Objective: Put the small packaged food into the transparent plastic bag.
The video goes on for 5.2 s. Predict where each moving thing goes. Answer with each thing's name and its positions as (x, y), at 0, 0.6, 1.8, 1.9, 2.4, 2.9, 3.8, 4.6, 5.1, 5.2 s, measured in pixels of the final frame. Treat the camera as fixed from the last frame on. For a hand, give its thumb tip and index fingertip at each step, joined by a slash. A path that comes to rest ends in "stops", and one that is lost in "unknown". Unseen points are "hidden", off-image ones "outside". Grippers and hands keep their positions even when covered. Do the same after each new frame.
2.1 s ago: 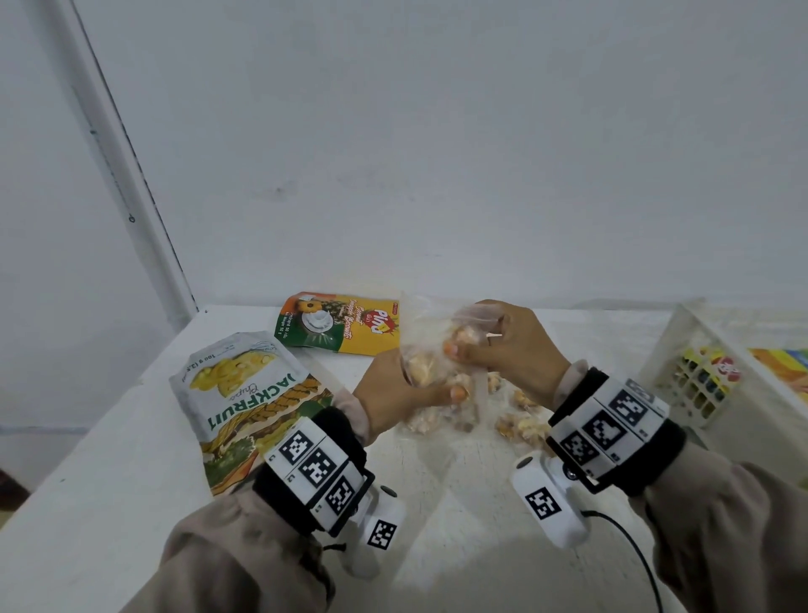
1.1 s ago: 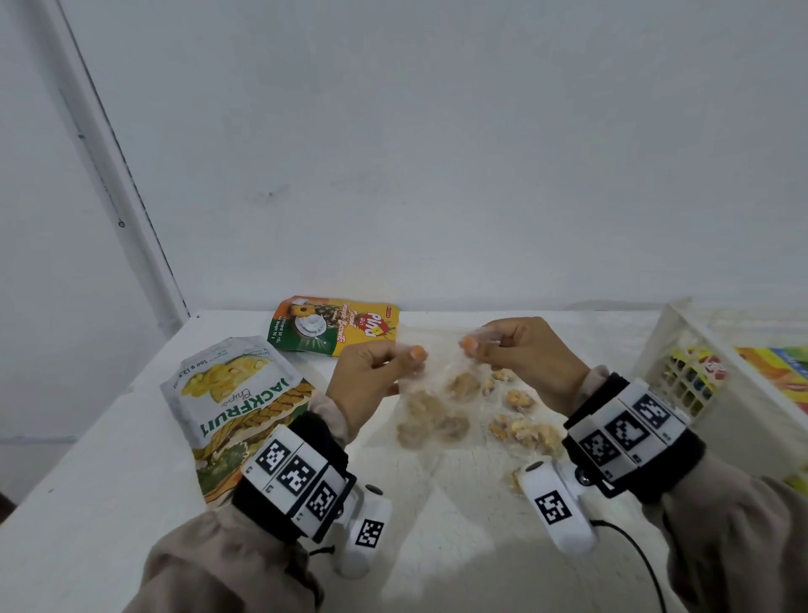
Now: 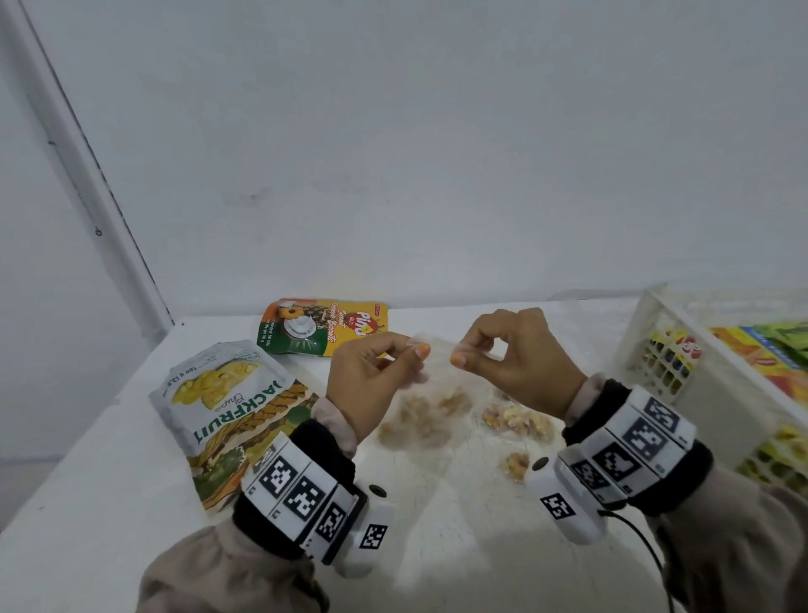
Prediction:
clear plastic bag of snacks: (429, 398) (495, 428) (706, 551) (704, 553) (686, 551) stops
clear plastic bag: hidden hidden hidden hidden hidden hidden (273, 450) (339, 411) (318, 478) (307, 476)
jackfruit chips pouch: (234, 415) (234, 415) (234, 415) (234, 415) (234, 415) (234, 415) (233, 379) (232, 379) (240, 384) (243, 385)
left hand: (423, 345)/(424, 358) (480, 368)/(483, 381) (729, 581)/(709, 540) (730, 595)/(706, 546) (616, 517)/(592, 458) (268, 499)/(247, 433) (212, 432)/(219, 437) (221, 418)/(224, 428) (223, 424)/(224, 438) (227, 430)/(231, 438)
right hand: (442, 359)/(459, 363) (537, 391)/(557, 399) (693, 541)/(680, 477) (694, 548)/(675, 478) (655, 510)/(627, 441) (335, 475)/(310, 459) (273, 458)/(273, 449) (361, 333)/(348, 336) (306, 459)/(311, 453) (295, 457)/(302, 452)

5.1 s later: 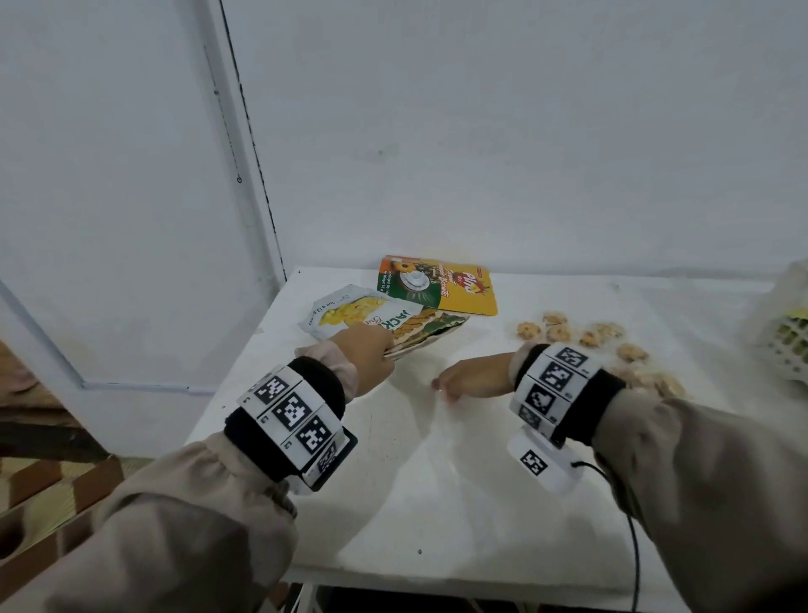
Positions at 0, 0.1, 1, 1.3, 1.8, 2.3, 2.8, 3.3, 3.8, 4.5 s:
clear plastic bag: (457, 411) (447, 407) (561, 367) (599, 363) (630, 360) (619, 360) (615, 355) (613, 353) (620, 357) (631, 351)
jackfruit chips pouch: (383, 321) (383, 323) (384, 346) stops
small wrapped round snack: (651, 421) (651, 421) (651, 421) (651, 421) (651, 421) (651, 421) (646, 416) (666, 320) (631, 321) (613, 382)
left hand: (388, 349)/(387, 361) (390, 354)/(389, 363) (592, 344)/(565, 325) (591, 327)/(593, 318) (607, 315)/(619, 317) (595, 320)/(605, 317) (598, 329)/(601, 310) (603, 325)/(601, 309) (609, 324)/(613, 299) (597, 294)/(609, 290)
right hand: (451, 391)/(445, 390) (442, 388)/(438, 387) (578, 314)/(593, 311) (611, 311)/(643, 297) (660, 322)/(642, 322) (635, 344)/(615, 323) (649, 432)/(636, 389) (673, 327)/(679, 311) (632, 315)/(621, 285) (673, 297)/(665, 280)

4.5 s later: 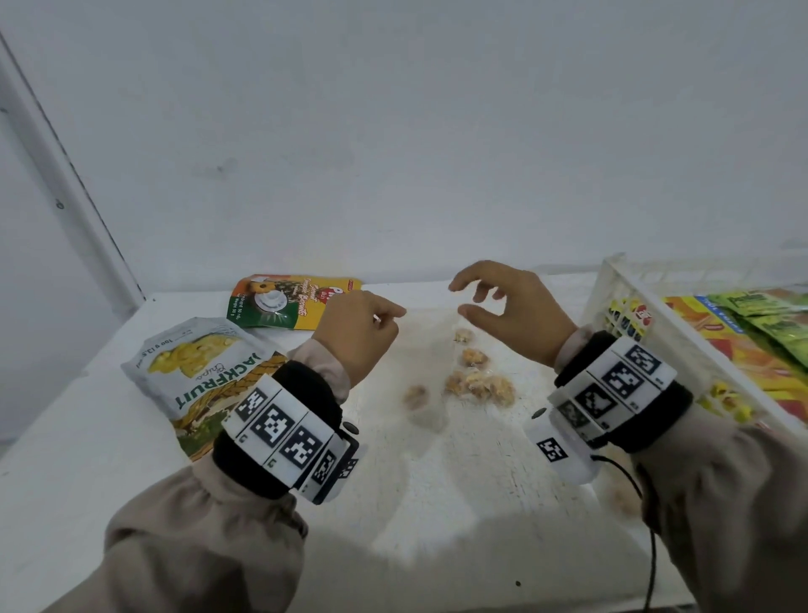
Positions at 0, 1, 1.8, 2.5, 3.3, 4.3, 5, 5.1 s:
clear plastic bag: (425, 367) (424, 365) (425, 383) (415, 381) (400, 371) (406, 366) (402, 372) (403, 374)
pair of small wrapped round snacks: (491, 388) (505, 389) (448, 296) (428, 290) (382, 384) (387, 387) (382, 391) (382, 392)
pair of small wrapped round snacks: (473, 359) (473, 359) (473, 359) (473, 359) (473, 359) (479, 358) (439, 284) (416, 293)
left hand: (387, 312)/(406, 306) (394, 325)/(406, 305) (383, 328)/(405, 326) (383, 333)/(396, 316) (368, 318)/(382, 304) (374, 321)/(386, 309) stops
right hand: (458, 309)/(447, 294) (507, 390)/(493, 360) (443, 306)/(454, 288) (427, 288)/(431, 280) (412, 296)/(403, 286) (479, 337)/(470, 338) (442, 292)/(446, 290) (428, 295)/(426, 290)

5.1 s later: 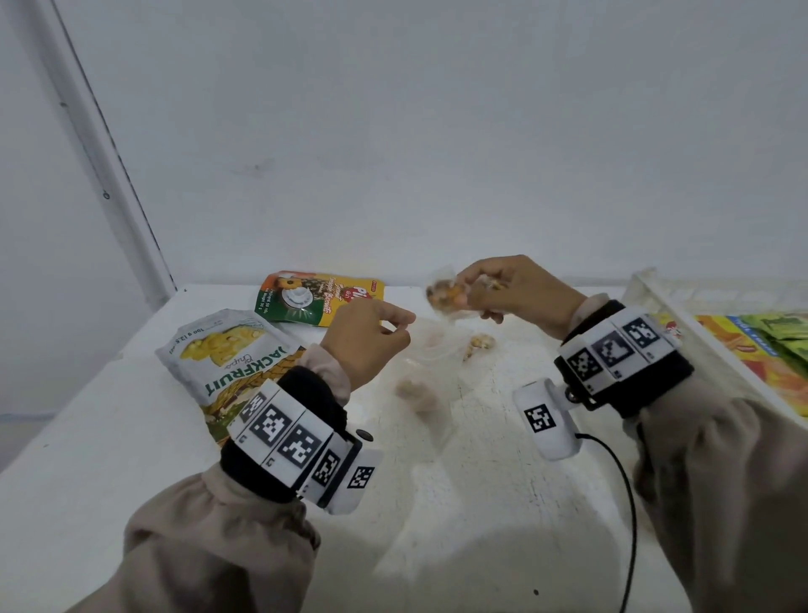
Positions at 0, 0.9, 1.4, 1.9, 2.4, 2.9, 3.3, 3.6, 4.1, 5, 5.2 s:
clear plastic bag: (429, 375) (434, 377) (432, 374) (448, 344) (457, 332) (450, 328) (449, 331) (451, 342) stops
pair of small wrapped round snacks: (448, 296) (449, 295) (437, 376) (462, 343) (474, 322) (473, 313) (470, 317) (467, 331) (466, 321) hidden hidden
left hand: (403, 324)/(414, 313) (404, 317)/(420, 304) (399, 310)/(417, 301) (457, 384)/(450, 345) (472, 372)/(462, 362) (459, 363)/(458, 353) (464, 350)/(455, 358) (446, 375)/(448, 361) (457, 359)/(439, 372) (451, 356)/(443, 352) (449, 350)/(449, 352)
right hand: (458, 298)/(457, 294) (437, 303)/(437, 286) (435, 373)/(430, 322) (467, 301)/(458, 288) (454, 348)/(458, 334) (446, 347)/(452, 307) (448, 357)/(451, 318) (446, 349)/(446, 336) (452, 348)/(448, 324) (452, 326)/(454, 302) (464, 306)/(468, 314)

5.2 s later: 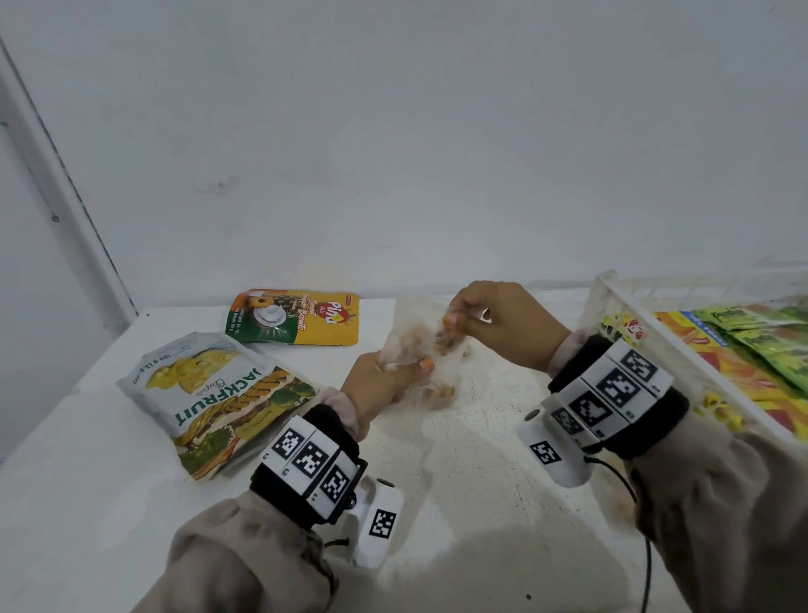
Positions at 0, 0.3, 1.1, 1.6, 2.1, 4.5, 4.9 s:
clear plastic bag: (427, 354) (426, 354) (434, 358) (436, 389) (420, 404) (591, 485) (562, 487)
pair of small wrapped round snacks: hidden hidden hidden (459, 391) (452, 411) hidden hidden
left hand: (428, 361)/(428, 363) (435, 366)/(437, 367) (440, 363)/(437, 365) (423, 344)/(432, 338) (414, 352)/(416, 357) (583, 492)/(562, 434) (417, 411)/(406, 373)
right hand: (441, 317)/(445, 325) (437, 325)/(444, 331) (437, 329)/(438, 304) (443, 349)/(454, 343) (433, 360)/(442, 360) (611, 466)/(610, 428) (487, 399)/(472, 366)

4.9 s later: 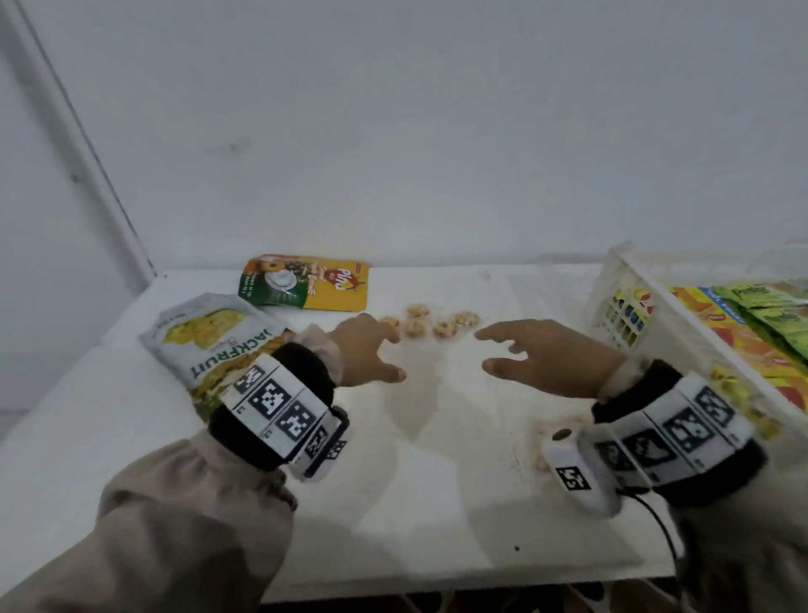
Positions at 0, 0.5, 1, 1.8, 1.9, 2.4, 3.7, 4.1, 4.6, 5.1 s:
clear plastic bag: hidden (290, 409) (283, 396) (338, 334) (344, 326) (372, 301) (372, 290) (365, 294) stops
jackfruit chips pouch: (215, 348) (220, 350) (237, 347) (230, 329) stops
small wrapped round snack: (444, 329) (444, 329) hidden hidden hidden hidden (445, 295) (373, 255) (340, 315) (334, 320)
left hand: (418, 372)/(410, 336) (240, 422)/(273, 377) (246, 423)/(286, 390) (346, 312)/(335, 315) (337, 299)/(332, 304) (362, 267)/(372, 273) (342, 268)/(354, 254) (351, 266)/(358, 263) (339, 252)/(360, 255) (341, 262)/(348, 253)
right hand: (486, 362)/(475, 331) (308, 401)/(281, 390) (292, 392)/(295, 392) (342, 298)/(351, 262) (354, 300)/(356, 264) (395, 266)/(381, 277) (440, 288)/(432, 278) (385, 245)/(371, 245) (410, 259)/(401, 250) (412, 302)/(407, 305)

